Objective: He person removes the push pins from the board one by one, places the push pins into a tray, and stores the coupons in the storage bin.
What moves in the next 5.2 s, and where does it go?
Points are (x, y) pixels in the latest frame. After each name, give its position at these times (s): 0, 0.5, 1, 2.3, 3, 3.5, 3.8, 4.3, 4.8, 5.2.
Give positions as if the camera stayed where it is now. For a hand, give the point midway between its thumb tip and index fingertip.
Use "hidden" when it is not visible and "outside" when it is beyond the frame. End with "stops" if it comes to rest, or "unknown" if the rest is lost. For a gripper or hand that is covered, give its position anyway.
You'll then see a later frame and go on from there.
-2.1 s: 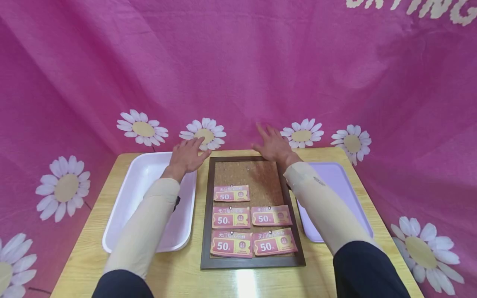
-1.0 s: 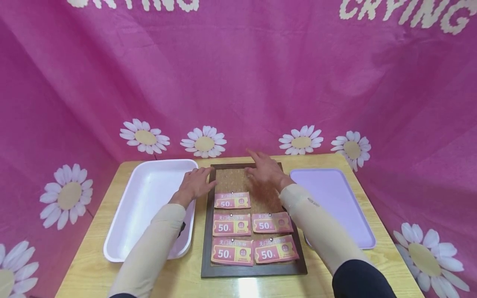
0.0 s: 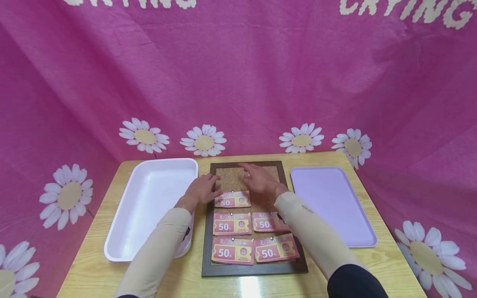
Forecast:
left hand: (226, 183) (227, 188) (227, 191) (228, 193) (228, 193) stops
right hand: (242, 170) (239, 178) (237, 184) (236, 189) stops

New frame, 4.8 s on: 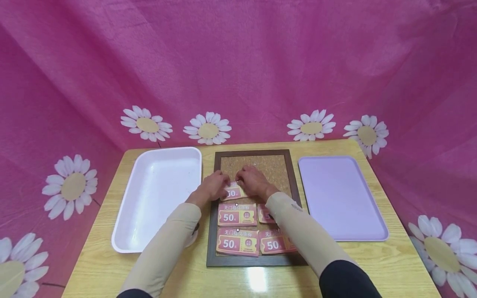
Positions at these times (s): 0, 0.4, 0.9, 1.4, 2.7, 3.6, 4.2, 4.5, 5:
pink and yellow coupon: (237, 190) (237, 190) (237, 190) (237, 190) (238, 187) (240, 185) (237, 189) (236, 188) (234, 180)
metal push pin: (238, 180) (237, 180) (237, 179) (237, 180) (238, 178) (246, 175) (252, 175) (261, 174) (279, 170)
left hand: (231, 188) (231, 188) (231, 188) (230, 188) (231, 186) (232, 180) (230, 183) (229, 182) (226, 176)
right hand: (240, 180) (240, 180) (240, 180) (241, 180) (241, 178) (249, 175) (256, 174) (265, 172) (282, 169)

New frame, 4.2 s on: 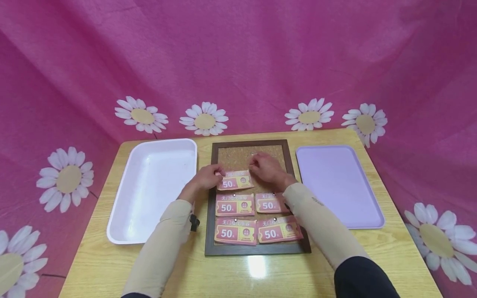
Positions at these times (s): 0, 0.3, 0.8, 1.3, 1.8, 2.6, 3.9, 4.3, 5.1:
pink and yellow coupon: (235, 180) (234, 180) (231, 172) (227, 168) (218, 164) (200, 165) (183, 174) (179, 178) (178, 176)
metal push pin: (250, 166) (259, 166) (277, 162) (286, 160) (297, 161) (310, 166) (316, 168) stops
left hand: (227, 175) (226, 174) (223, 168) (217, 166) (208, 162) (190, 165) (176, 176) (175, 178) (172, 177)
right hand: (253, 166) (263, 163) (279, 161) (288, 161) (299, 161) (312, 164) (318, 167) stops

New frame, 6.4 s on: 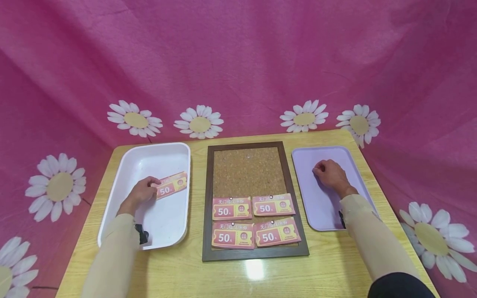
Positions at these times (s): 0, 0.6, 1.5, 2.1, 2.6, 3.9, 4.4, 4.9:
left hand: (165, 185) (163, 182) (168, 173) (171, 169) unknown
right hand: (316, 169) (315, 169) (315, 165) (310, 160) unknown

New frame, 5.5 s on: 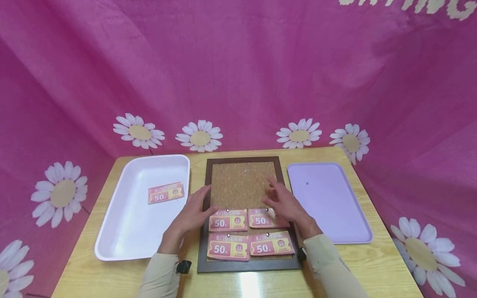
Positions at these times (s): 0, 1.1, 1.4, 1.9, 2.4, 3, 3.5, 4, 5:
left hand: (219, 194) (225, 208) stops
right hand: (266, 185) (243, 197) (240, 199) (234, 203) (232, 206) stops

